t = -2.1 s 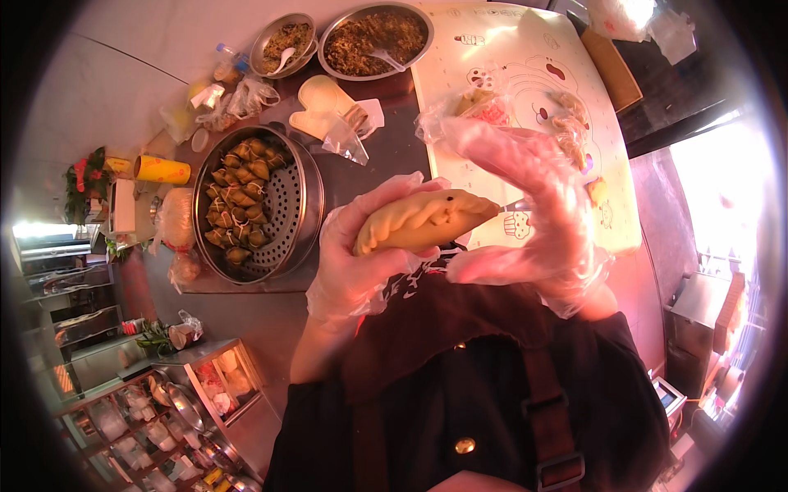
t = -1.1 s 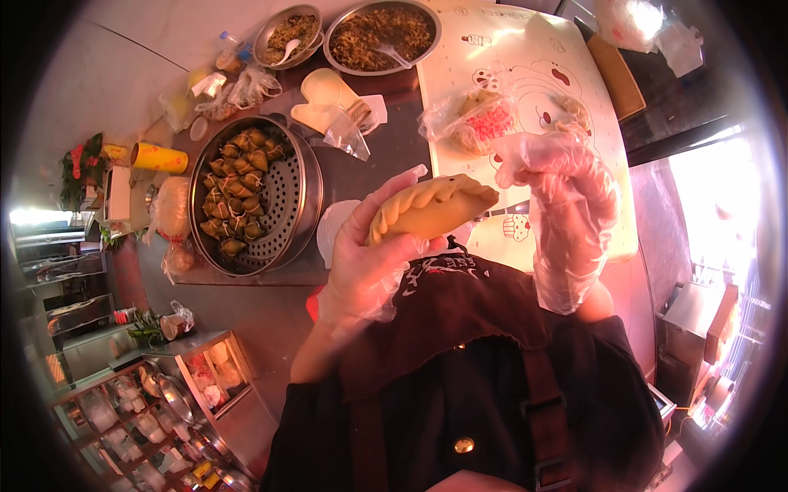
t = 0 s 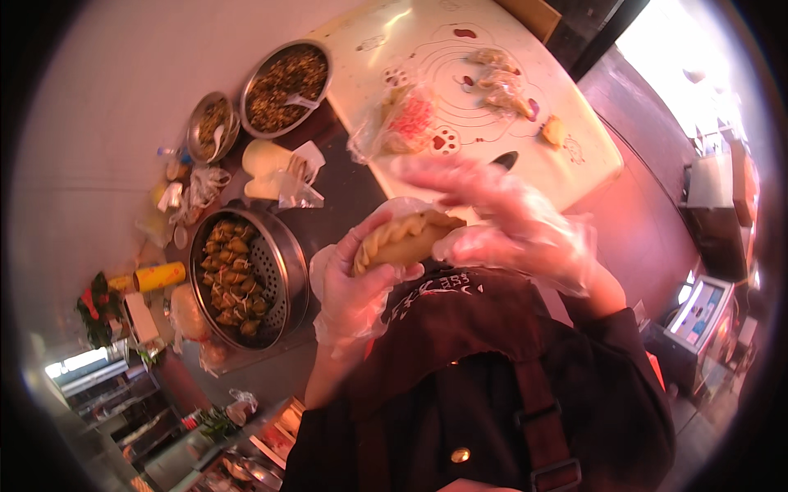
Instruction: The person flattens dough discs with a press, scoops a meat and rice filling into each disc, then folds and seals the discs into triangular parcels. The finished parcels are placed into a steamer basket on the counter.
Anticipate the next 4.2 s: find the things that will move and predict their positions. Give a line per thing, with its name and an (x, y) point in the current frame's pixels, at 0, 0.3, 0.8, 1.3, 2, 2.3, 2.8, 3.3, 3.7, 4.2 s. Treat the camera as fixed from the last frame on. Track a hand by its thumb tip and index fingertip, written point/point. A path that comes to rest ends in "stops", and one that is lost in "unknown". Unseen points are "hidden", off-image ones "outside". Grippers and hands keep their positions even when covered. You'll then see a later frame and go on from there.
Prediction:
crimped yellow dumpling: (404, 241) (476, 230) (565, 158) (526, 166) stops
small clear plastic bag: (299, 192) (299, 192) (299, 192) (299, 192) (299, 192) (299, 192) (299, 192) (299, 192) (295, 197) (336, 171)
left hand: (393, 268)/(386, 212) (470, 248)/(467, 211) (470, 200)/(440, 178) (465, 241)/(457, 216) unknown
right hand: (448, 255)/(409, 172) (484, 225)/(461, 194) (574, 164)/(556, 159) (563, 173)/(567, 165) (561, 44)/(556, 36) outside outside outside (595, 129)/(589, 116) (582, 144)/(574, 133)

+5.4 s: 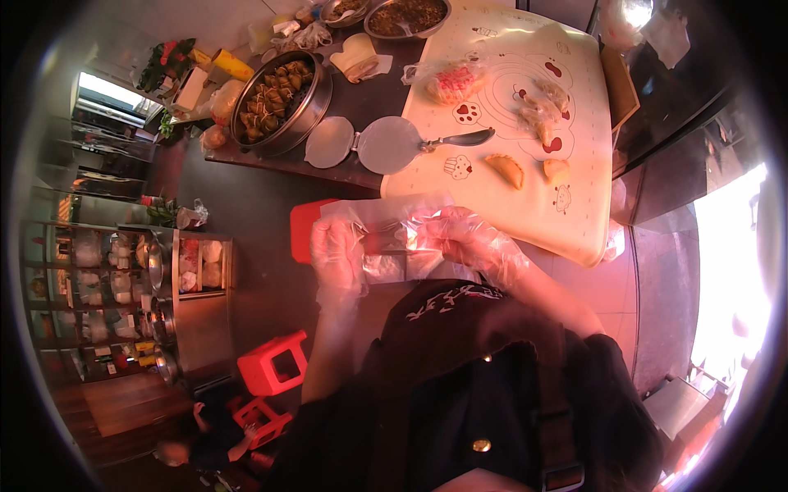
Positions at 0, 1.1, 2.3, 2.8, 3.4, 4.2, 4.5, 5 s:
crimped yellow dumpling: (505, 170) (505, 170) (490, 177) (444, 81) (403, 93) (391, 76) (428, 76) (450, 86)
small clear plastic bag: (392, 240) (351, 219) (418, 110) (418, 90) (399, 83) (410, 63) (421, 58) (452, 86)
left hand: (336, 227)/(337, 219) (350, 244)/(334, 208) (402, 121)/(418, 120) (427, 84)/(448, 90) (384, 109)/(433, 110) (383, 64)/(400, 64) (416, 61)/(430, 63) (444, 103)/(449, 90)
right hand: (432, 226)/(413, 217) (386, 214)/(390, 213) (493, 195)/(501, 177) (445, 96)/(459, 83) (412, 66)/(411, 78) (510, 67)/(514, 62) (420, 95)/(431, 76) (452, 90)/(463, 75)

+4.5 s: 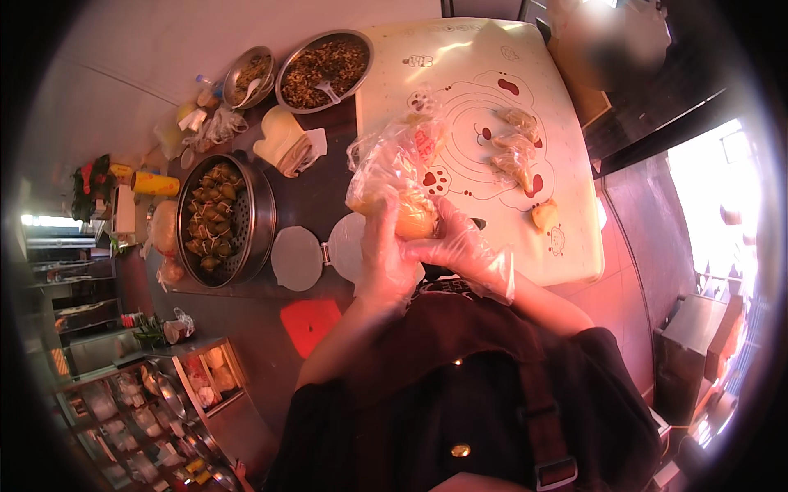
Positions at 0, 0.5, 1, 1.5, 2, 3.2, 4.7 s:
crimped yellow dumpling: (410, 219) (433, 210) (486, 112) stops
small clear plastic bag: (392, 193) (436, 211) (488, 113) stops
red-printed plastic bag of dough: (419, 138) (419, 138) (419, 138) (419, 138) (401, 147) (425, 152) (400, 161)
left hand: (388, 202)/(400, 185) (433, 235)/(427, 200) (399, 206)/(391, 190) (388, 212)/(383, 203) (376, 150)/(353, 133) (443, 146)/(427, 116) (416, 147)/(402, 135)
right hand: (409, 248)/(407, 203) (441, 221)/(443, 181) (489, 110)/(493, 105) (523, 200)/(525, 190) (406, 136)/(402, 129) (447, 131)/(439, 132) (410, 125)/(410, 129)

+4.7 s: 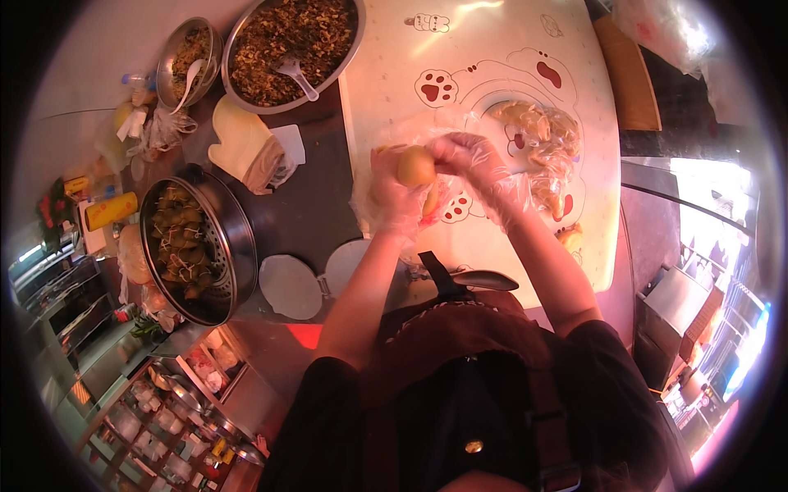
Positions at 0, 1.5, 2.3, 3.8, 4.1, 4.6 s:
red-printed plastic bag of dough: (412, 191) (409, 171) (416, 170) stops
piece of yellow dough: (415, 166) (507, 111) hidden (454, 242) (428, 297) (374, 349)
left hand: (434, 169)/(413, 149) (463, 128)/(443, 115) (389, 251)/(417, 252) (400, 193)/(428, 147) (401, 264)/(449, 224) (349, 346)/(364, 303)
right hand: (434, 153)/(429, 148) (523, 87)/(508, 83) (393, 302)/(379, 264) (429, 263)/(442, 215) (424, 302)/(437, 260) (374, 366)/(345, 337)

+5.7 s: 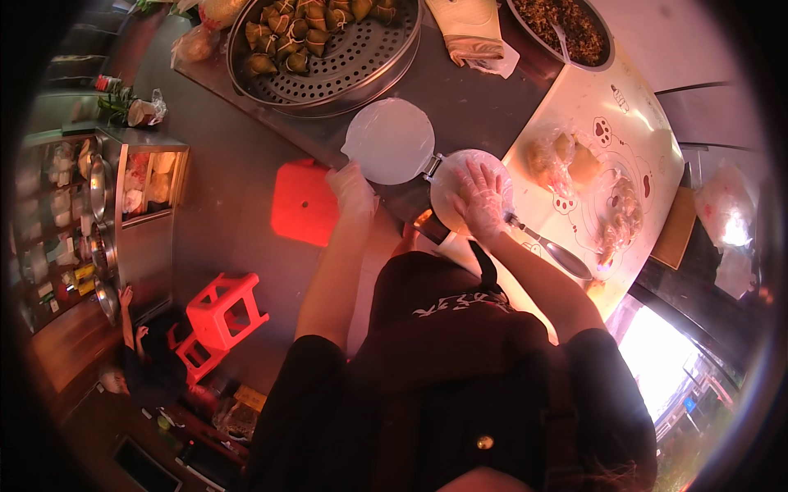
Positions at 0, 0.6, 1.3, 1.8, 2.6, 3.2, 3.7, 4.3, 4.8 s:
left hand: (357, 158)/(343, 162) (357, 149)/(361, 152) (482, 240)/(483, 218) (489, 244)/(489, 228) (486, 220)/(483, 207) (488, 225)/(488, 209) (497, 227)/(494, 221) (483, 225)/(484, 210) (343, 163)/(343, 154)
right hand: (457, 198)/(455, 170) (461, 200)/(453, 174) (564, 261)/(560, 246) (481, 202)/(492, 193) (431, 162)/(445, 164) (433, 161)/(447, 161) (544, 217)/(545, 212) (571, 246)/(572, 239) (578, 242)/(580, 235)

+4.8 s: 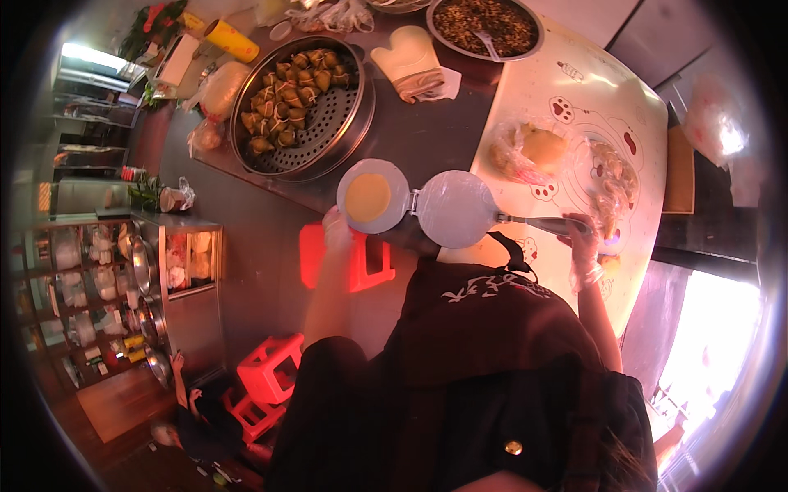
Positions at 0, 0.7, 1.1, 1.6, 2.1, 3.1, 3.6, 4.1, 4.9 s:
piece of yellow dough: (367, 197) (420, 200) (448, 210) (454, 207) (456, 201) (451, 205) hidden hidden hidden
left hand: (344, 213)/(343, 205) (411, 192)/(413, 193) (443, 202)/(431, 191) (467, 228)/(477, 209) (479, 214)/(486, 195) (414, 223)/(412, 222) (481, 245)/(486, 230) (498, 267)/(490, 258) (505, 262)/(510, 258)
right hand: (569, 223)/(569, 215) (568, 219)/(568, 212) (567, 221)/(566, 214) (568, 220)/(568, 213) (570, 217)/(570, 210) (549, 217)/(552, 209) (443, 209)/(454, 196) (415, 202)/(429, 195) (414, 196)/(430, 196)

